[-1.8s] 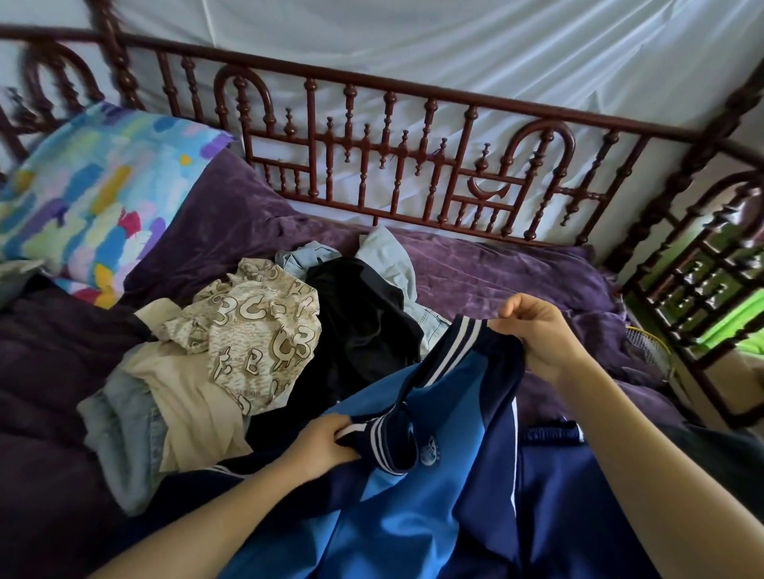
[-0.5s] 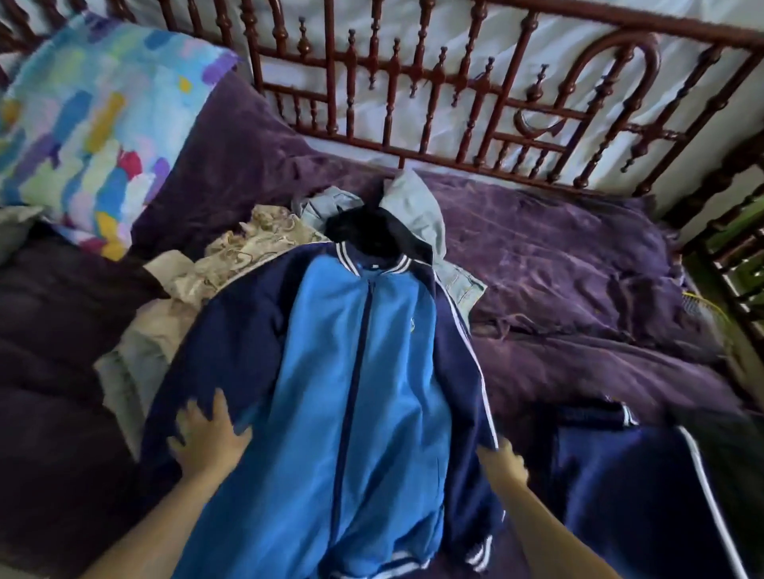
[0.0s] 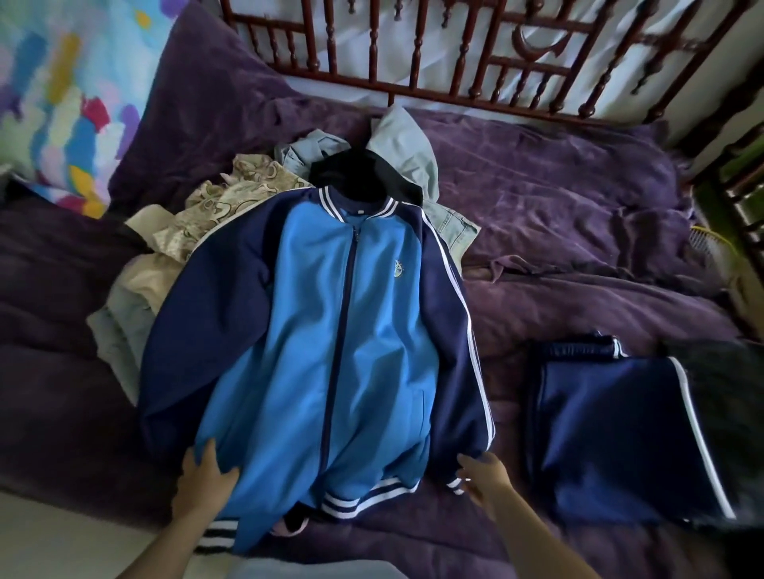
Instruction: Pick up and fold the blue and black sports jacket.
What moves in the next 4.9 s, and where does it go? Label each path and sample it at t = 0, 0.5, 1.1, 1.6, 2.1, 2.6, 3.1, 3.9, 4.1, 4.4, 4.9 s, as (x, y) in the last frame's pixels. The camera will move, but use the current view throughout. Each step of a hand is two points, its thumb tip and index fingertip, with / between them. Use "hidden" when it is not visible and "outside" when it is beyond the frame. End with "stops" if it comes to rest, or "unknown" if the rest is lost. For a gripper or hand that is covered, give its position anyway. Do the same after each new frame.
blue and navy sports jacket: (338, 352) (338, 353) (336, 350) (325, 353) (340, 372) (337, 371) (350, 377) (347, 371) (332, 372) (314, 366) (316, 352)
left hand: (235, 465)/(210, 439) (221, 493)/(208, 487) (220, 492)/(201, 474) (170, 463)/(185, 458) (201, 513)/(180, 514) (193, 510)/(201, 499) (218, 513)/(167, 503) (167, 446)/(160, 442) (12, 395)/(13, 380) outside outside
right hand: (456, 464)/(467, 460) (475, 426)/(477, 427) (422, 484)/(429, 473) (451, 475)/(453, 498) (480, 556)/outside (515, 552)/(511, 554) (473, 502)/(493, 478) (336, 441)/(351, 418) (347, 427)/(358, 410) (334, 404)/(344, 390) (373, 432)/(379, 419)

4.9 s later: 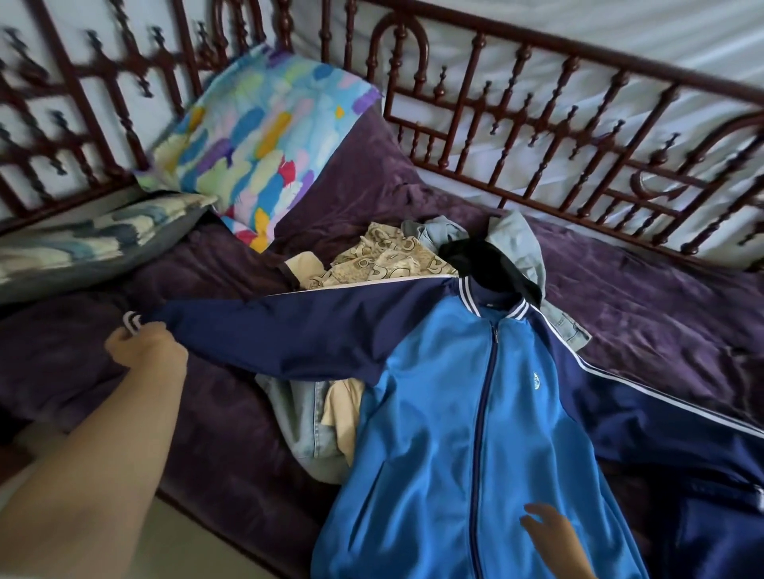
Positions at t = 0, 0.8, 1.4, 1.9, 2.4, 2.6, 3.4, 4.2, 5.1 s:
blue and navy sports jacket: (480, 430) (506, 459) (490, 452) (482, 444) (486, 442) (487, 439) (496, 436) (532, 439) (501, 450)
left hand: (150, 322)/(140, 324) (488, 475)/(489, 459) (398, 447)/(393, 439) (400, 394)/(379, 382) (361, 372)/(353, 376) (357, 378)/(353, 383) (487, 430)/(470, 397) (506, 429)/(485, 408) (487, 458)/(486, 451)
right hand: (524, 529)/(524, 516) (603, 567)/(599, 577) (569, 523)/(569, 523) (533, 501)/(544, 496) (564, 474)/(563, 478) (603, 455)/(606, 459) outside outside (593, 575)/(577, 537)

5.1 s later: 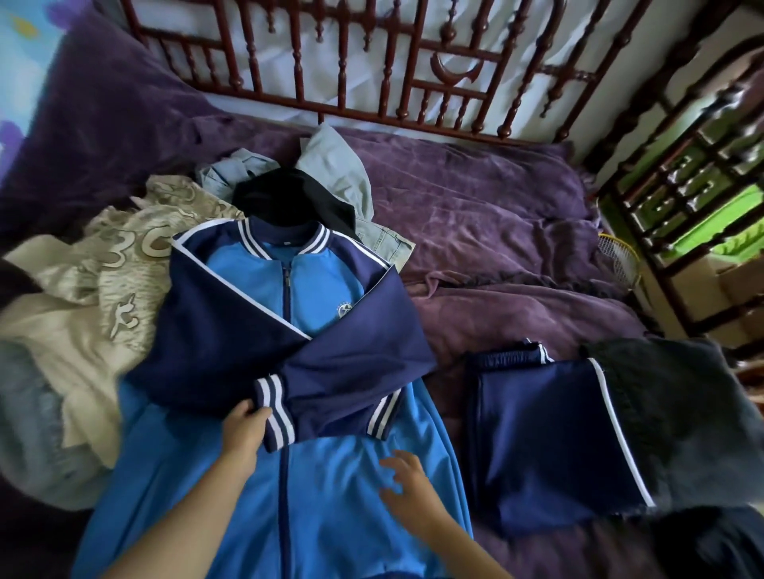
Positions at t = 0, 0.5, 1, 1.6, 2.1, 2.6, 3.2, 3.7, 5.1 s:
blue and navy sports jacket: (286, 400) (281, 406) (281, 379) (281, 323) (276, 324) (283, 405) (285, 411) (272, 471) (291, 541)
left hand: (267, 415)/(269, 407) (200, 458)/(196, 438) (196, 345)/(170, 320) (182, 246)/(182, 244) (152, 240)/(159, 229) (131, 450)/(166, 423) (188, 353)/(198, 315) (113, 461)/(115, 442) outside
right hand: (374, 489)/(360, 459) (369, 480)/(370, 454) (362, 366)/(367, 350) (360, 250)/(360, 228) (396, 243)/(401, 247) (421, 440)/(401, 406) (383, 342)/(373, 322) (433, 445)/(426, 412) (439, 533)/(461, 510)

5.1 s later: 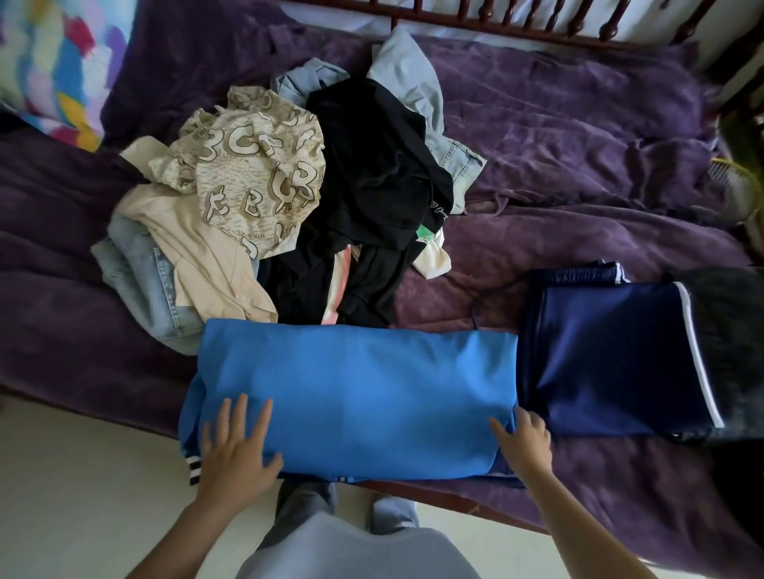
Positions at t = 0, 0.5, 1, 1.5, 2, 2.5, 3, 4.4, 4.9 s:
blue and navy sports jacket: (356, 400) (360, 403) (273, 405) (163, 398) (149, 387) (192, 378) (202, 364) (482, 263) outside
left hand: (278, 470)/(267, 424) (330, 439)/(327, 397) (319, 428)/(314, 412) (211, 338)/(218, 326) (226, 478)/(234, 420) (203, 533)/(240, 431) (204, 449)/(241, 402) (440, 241)/(484, 205) outside
right hand: (487, 417)/(510, 405) (491, 415)/(502, 405) (366, 364)/(385, 317) (173, 413)/(173, 391) (216, 492)/(262, 426) (293, 506)/(268, 417) (297, 499)/(293, 410) (527, 311)/(530, 250) outside

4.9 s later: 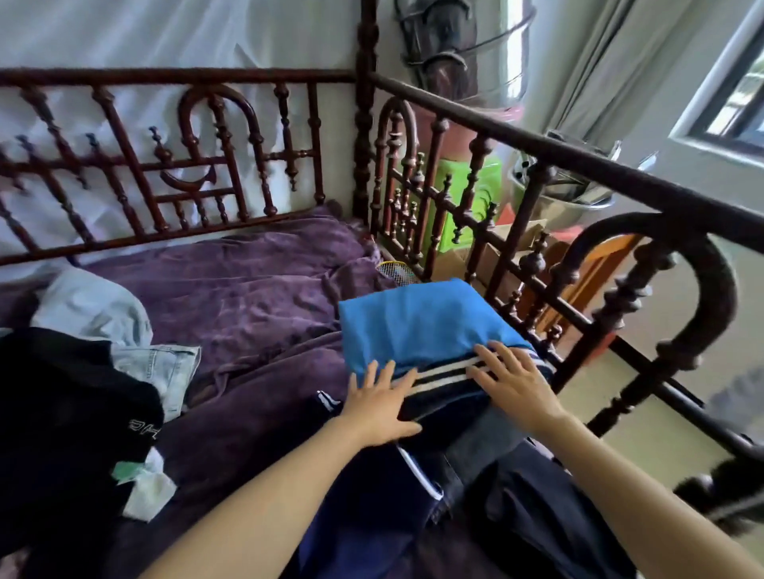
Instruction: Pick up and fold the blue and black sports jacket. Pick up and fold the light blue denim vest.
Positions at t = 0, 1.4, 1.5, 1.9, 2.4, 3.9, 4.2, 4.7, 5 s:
blue and navy sports jacket: (432, 340) hidden hidden hidden hidden (319, 418) stops
right hand: (519, 435)/(483, 386) outside outside outside outside outside unknown

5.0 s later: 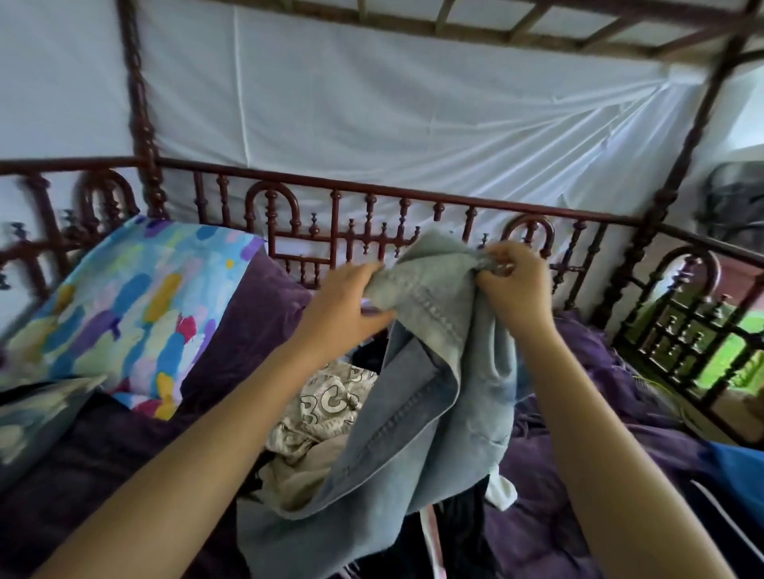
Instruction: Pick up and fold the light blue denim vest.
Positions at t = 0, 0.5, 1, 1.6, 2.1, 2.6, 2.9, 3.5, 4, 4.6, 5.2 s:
light blue denim vest: (412, 406) (414, 466) (385, 553) outside outside outside (431, 523) (411, 378) (384, 405) (384, 402) (436, 400)
left hand: (398, 312)/(381, 268) (348, 398)/(353, 383) (335, 498)/(337, 495) (352, 556)/(366, 508) outside outside/(350, 560) (430, 470)/(429, 417) (426, 223)/(438, 218) (407, 263)/(411, 263) (406, 296)/(380, 280) (361, 413)/(350, 414)
right hand: (479, 272)/(476, 252) (452, 370)/(447, 356) (484, 559)/(486, 546) outside outside (494, 529)/(489, 527) (490, 392)/(493, 394) (566, 275)/(565, 259) (390, 328)/(429, 279) (447, 288)/(439, 282) (541, 224)/(529, 220)

